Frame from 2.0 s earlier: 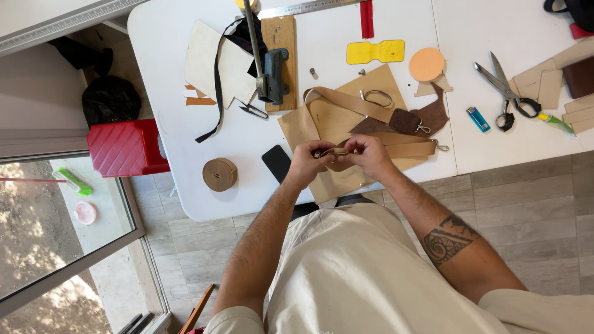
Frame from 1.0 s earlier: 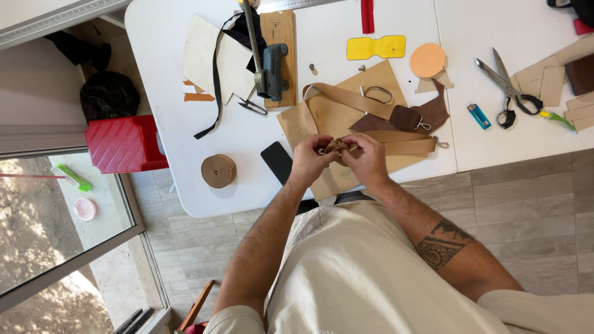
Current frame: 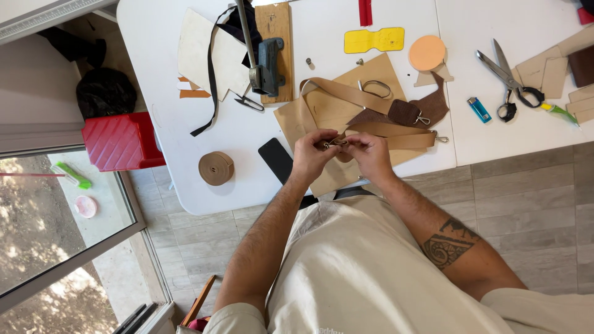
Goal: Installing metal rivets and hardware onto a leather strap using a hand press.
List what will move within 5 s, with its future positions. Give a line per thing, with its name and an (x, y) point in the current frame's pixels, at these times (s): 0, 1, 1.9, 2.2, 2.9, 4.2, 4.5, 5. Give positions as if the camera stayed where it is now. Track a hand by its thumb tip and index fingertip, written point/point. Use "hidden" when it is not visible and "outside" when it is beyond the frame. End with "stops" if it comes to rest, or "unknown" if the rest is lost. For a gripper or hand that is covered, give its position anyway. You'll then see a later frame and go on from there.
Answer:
tan strap with metal clasps: (355, 135) (347, 140) (344, 143) (342, 144) (339, 142) (313, 138) (303, 123) (288, 114)
left hand: (339, 150)/(335, 134) (330, 143)/(326, 134) (328, 153)/(335, 146) (336, 149)/(333, 148) (330, 149)/(328, 145) (298, 143)/(298, 137) (286, 122)/(286, 118) (269, 96)/(270, 94)
right hand: (341, 150)/(342, 145) (334, 160)/(334, 133) (342, 149)/(345, 146) (337, 151)/(333, 138) (330, 156)/(329, 132) (301, 139)/(303, 135) (287, 116)/(287, 113) (282, 89)/(284, 79)

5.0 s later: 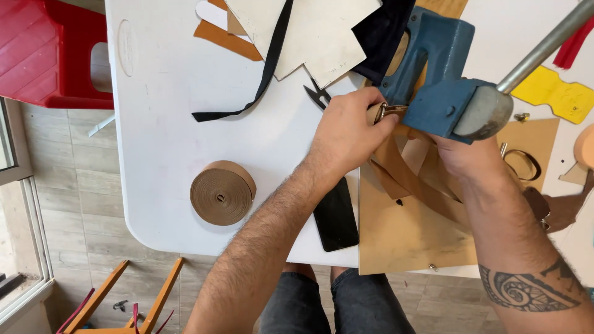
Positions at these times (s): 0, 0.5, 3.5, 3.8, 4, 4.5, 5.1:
tan strap with metal clasps: (413, 167) (421, 169) (429, 185) (427, 185) (426, 184) (423, 184) (417, 186)
hand press lever with blue grip: (548, 45) (548, 45) hidden (513, 281) (492, 284) (498, 325) (483, 319)
left hand: (390, 120)/(386, 112) (393, 118)/(394, 100) (401, 127)/(403, 105) (404, 127)/(404, 105) (405, 127)/(405, 104) (390, 128)/(404, 102) (385, 132)/(404, 103)

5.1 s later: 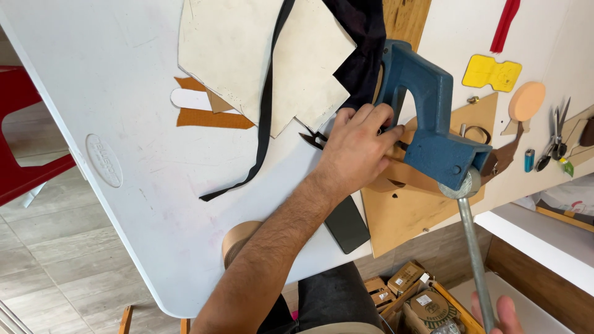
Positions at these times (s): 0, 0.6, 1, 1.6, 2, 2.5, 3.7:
tan strap with metal clasps: (408, 173) (428, 157) (428, 157) (428, 157) (406, 171) (399, 164) (407, 160)
hand press lever with blue grip: (475, 255) (427, 261) (423, 257) (417, 251) (443, 245) (451, 243) (518, 110)
left hand: (388, 154)/(400, 129) (449, 2)/(436, 8) (446, 9)/(432, 16) (455, 1)/outside (392, 145)/(392, 120) (380, 142)/(388, 136) (390, 133)/(393, 118)
right hand: (512, 305)/(491, 305) (445, 285)/(413, 313) unknown

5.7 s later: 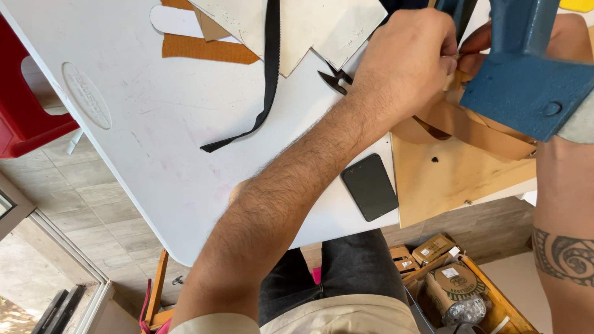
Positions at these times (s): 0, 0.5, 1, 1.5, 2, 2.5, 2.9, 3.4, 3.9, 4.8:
tan strap with metal clasps: (459, 116) (462, 118) (455, 124) (449, 121) (440, 122) (437, 123) (437, 123) (431, 118) (449, 110) (449, 110)
hand press lever with blue grip: hidden hidden outside (560, 244) (545, 250) (526, 249) (519, 250) (515, 248) (496, 240) (456, 226)
left hand: (445, 60)/(443, 60) (452, 60)/(450, 60) (442, 66)/(442, 65) (445, 70)/(444, 68) (443, 70)/(445, 64) (443, 70)/(443, 65) (445, 70)/(446, 64) (451, 61)/(441, 56) (471, 7)/(466, 5) outside

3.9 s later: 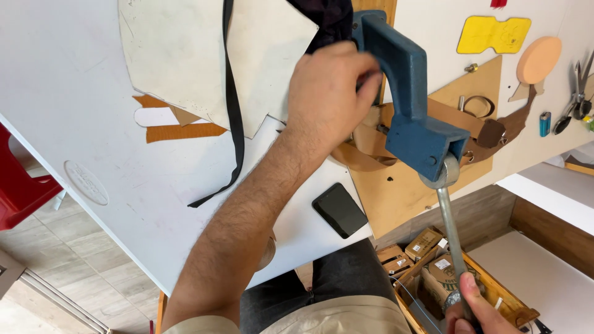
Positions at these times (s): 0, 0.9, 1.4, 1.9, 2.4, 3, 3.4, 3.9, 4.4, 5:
tan strap with metal clasps: (390, 135) (390, 135) (390, 135) (399, 130) (387, 122) (380, 121) (368, 117) (365, 113) (430, 135) outside
hand press lever with blue grip: (445, 239) (408, 234) (402, 225) (412, 220) (416, 219) (446, 243) outside outside stops
left hand: (373, 75)/(370, 73) outside outside (376, 65)/(375, 55) (362, 110)/(357, 97) (349, 100)/(351, 94) (328, 112)/(322, 100) (339, 145)/(333, 138) (426, 181)/(421, 170) outside

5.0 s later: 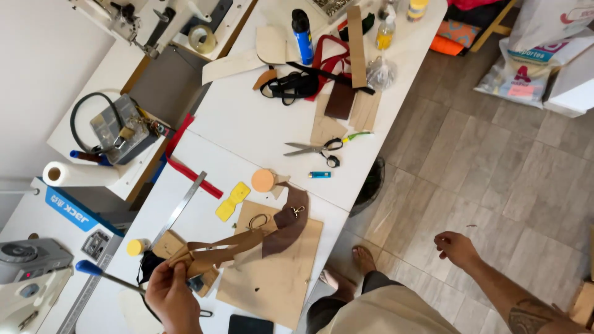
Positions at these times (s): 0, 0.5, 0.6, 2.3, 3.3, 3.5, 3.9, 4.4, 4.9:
tan strap with metal clasps: (218, 252) (220, 194) (235, 177) (306, 103) (297, 92) (295, 97) (294, 47) (334, 44) (344, 66)
small metal rivet: hidden hidden hidden hidden hidden hidden hidden (365, 7) (383, 18)
left hand: (178, 265)/(174, 261) (194, 207)/(189, 205) (197, 197)/(192, 197) (299, 130)/(294, 132) (306, 92)/(301, 93) (312, 88)/(306, 89) (341, 27)/(339, 40) (369, 20)/(378, 22) (380, 17)/(390, 19)
right hand: (437, 241)/(437, 243) (456, 241)/(454, 245) (462, 214)/(459, 218) (351, 10)/(356, 9) (378, 76)/(374, 74) (376, 57)/(373, 59) (341, 32)/(338, 35) (381, 7)/outside (389, 17)/(388, 10)

